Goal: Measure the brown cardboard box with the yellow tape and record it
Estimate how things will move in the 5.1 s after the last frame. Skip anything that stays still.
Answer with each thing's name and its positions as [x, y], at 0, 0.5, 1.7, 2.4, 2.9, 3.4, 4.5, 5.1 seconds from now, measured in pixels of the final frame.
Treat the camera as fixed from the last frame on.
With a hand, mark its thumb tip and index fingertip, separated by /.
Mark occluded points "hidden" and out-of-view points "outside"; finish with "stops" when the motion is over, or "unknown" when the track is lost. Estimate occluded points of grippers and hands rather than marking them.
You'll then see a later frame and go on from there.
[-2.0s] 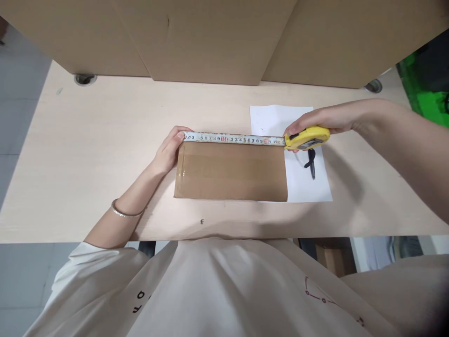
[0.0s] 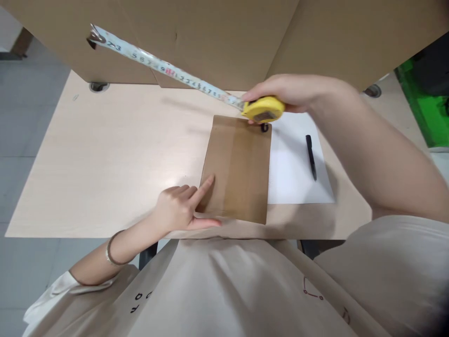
brown cardboard box: [236, 168] [235, 169] [235, 169] [235, 169] [235, 169] [208, 153] [242, 168] [245, 168]
yellow tape measure: [264, 110] hidden [292, 127] [292, 130] [287, 162] [267, 146] [342, 94] [325, 94]
left hand: [218, 218]/[211, 178] [207, 108]/[215, 107] [221, 119]/[224, 119] [222, 117]/[226, 116] [206, 152]/[206, 140] [201, 140]/[166, 75] [204, 88]/[225, 88] [221, 85]/[230, 96]

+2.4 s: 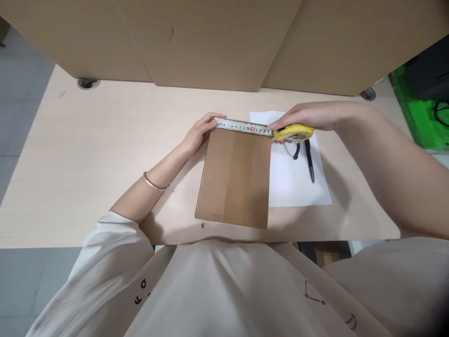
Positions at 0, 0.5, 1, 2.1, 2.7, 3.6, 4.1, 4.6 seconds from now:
brown cardboard box: [235, 173] [235, 173] [210, 159] [243, 172] [245, 173] [246, 172] [229, 169] [222, 174]
yellow tape measure: [293, 133] [288, 166] [269, 150] [345, 99] [327, 98] [286, 96] [300, 91] [252, 156]
left hand: [222, 119]/[225, 118] [205, 155]/[204, 141] [204, 149]/[165, 77] [204, 90]/[225, 89] [223, 87]/[230, 98] [221, 86]/[230, 98] [216, 125]/[205, 107] [196, 150]/[193, 135]
right hand: [265, 127]/[276, 140] [267, 152]/[270, 160] [266, 125]/[259, 136] [304, 96]/[305, 112] [299, 83]/[292, 108] [248, 95]/[258, 110] [279, 90]/[268, 100] [241, 141]/[241, 146]

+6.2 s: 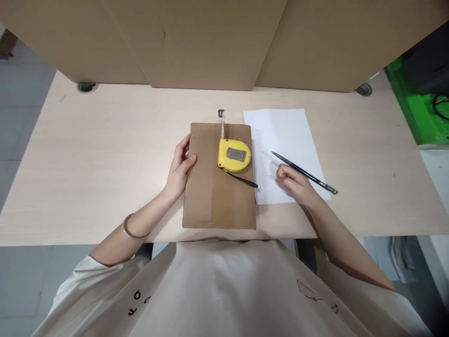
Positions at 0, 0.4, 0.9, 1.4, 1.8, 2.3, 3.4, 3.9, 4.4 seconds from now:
black pen: [305, 173] [290, 151] [293, 159] [313, 182] [302, 184] [299, 181] [296, 180] stops
right hand: [275, 180]/[286, 180] [281, 155]/[285, 150] [292, 144]/[285, 140] [268, 171]/[276, 176] [260, 166]/[268, 171] [256, 183]/[269, 188] [259, 185]/[271, 192] [258, 186]/[269, 192] [257, 188]/[267, 193]

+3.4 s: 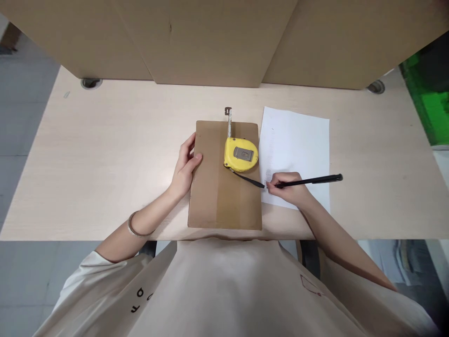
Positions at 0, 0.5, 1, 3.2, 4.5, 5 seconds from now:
brown cardboard box: [226, 174] [226, 174] [226, 174] [216, 170] [248, 169] [248, 169]
yellow tape measure: [241, 154] [241, 154] [241, 154] [266, 148] hidden [294, 87]
black pen: [306, 182] [305, 182] [303, 182] [332, 164] stops
left hand: [201, 155]/[197, 134] [201, 155]/[197, 134] [201, 154]/[197, 134] [199, 145]/[189, 111] [223, 85]/[240, 90] [231, 87]/[235, 96]
right hand: [265, 185]/[277, 192] [264, 186]/[274, 193] [263, 188]/[273, 193] [254, 143]/[263, 137] unknown

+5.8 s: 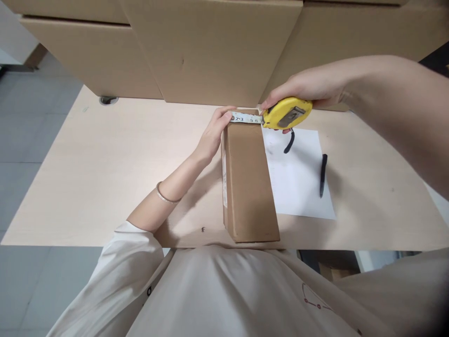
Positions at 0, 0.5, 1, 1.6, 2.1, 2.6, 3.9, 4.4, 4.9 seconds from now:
brown cardboard box: [249, 177] [226, 176] [222, 179] [228, 183] [228, 183] [228, 183] [228, 183] [217, 170] [226, 174]
yellow tape measure: [288, 113] [287, 119] [277, 156] [240, 139] [242, 137] [277, 141] [277, 134] [291, 158] [303, 187]
left hand: [230, 107]/[235, 111] [221, 146]/[209, 126] [201, 161]/[202, 147] [201, 162]/[197, 150] [205, 135]/[209, 134] [208, 135]/[211, 135] [193, 234]/[187, 177] [177, 171]/[167, 157] [187, 148]/[193, 141]
right hand: [253, 108]/[259, 120] [270, 100]/[268, 113] [259, 142]/[264, 154] [219, 136]/[234, 134] [223, 134]/[238, 131] [258, 134]/[267, 141] [264, 130]/[259, 138] [276, 149]/[274, 156] [274, 176]/[279, 187]

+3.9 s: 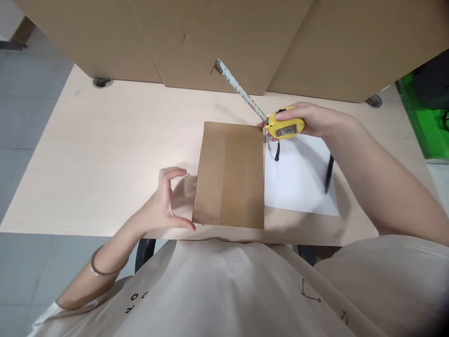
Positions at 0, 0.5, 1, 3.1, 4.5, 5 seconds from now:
brown cardboard box: [230, 174] [219, 162] [228, 167] stops
yellow tape measure: [285, 124] [299, 151] [310, 182] [297, 144] [268, 158] [268, 158]
black pen: [329, 173] [329, 173] [329, 173] [329, 173] [325, 162] [328, 195]
left hand: [193, 226]/[187, 169] [177, 162]/[166, 146] [188, 137]/[194, 130] [154, 117]/[173, 116] [239, 218]/[256, 217] [263, 222]/[270, 208]
right hand: [272, 120]/[266, 129] [284, 141]/[281, 149] [281, 170]/[284, 182] [283, 147]/[284, 144] [310, 176]/[311, 187] [278, 197]/[286, 196]

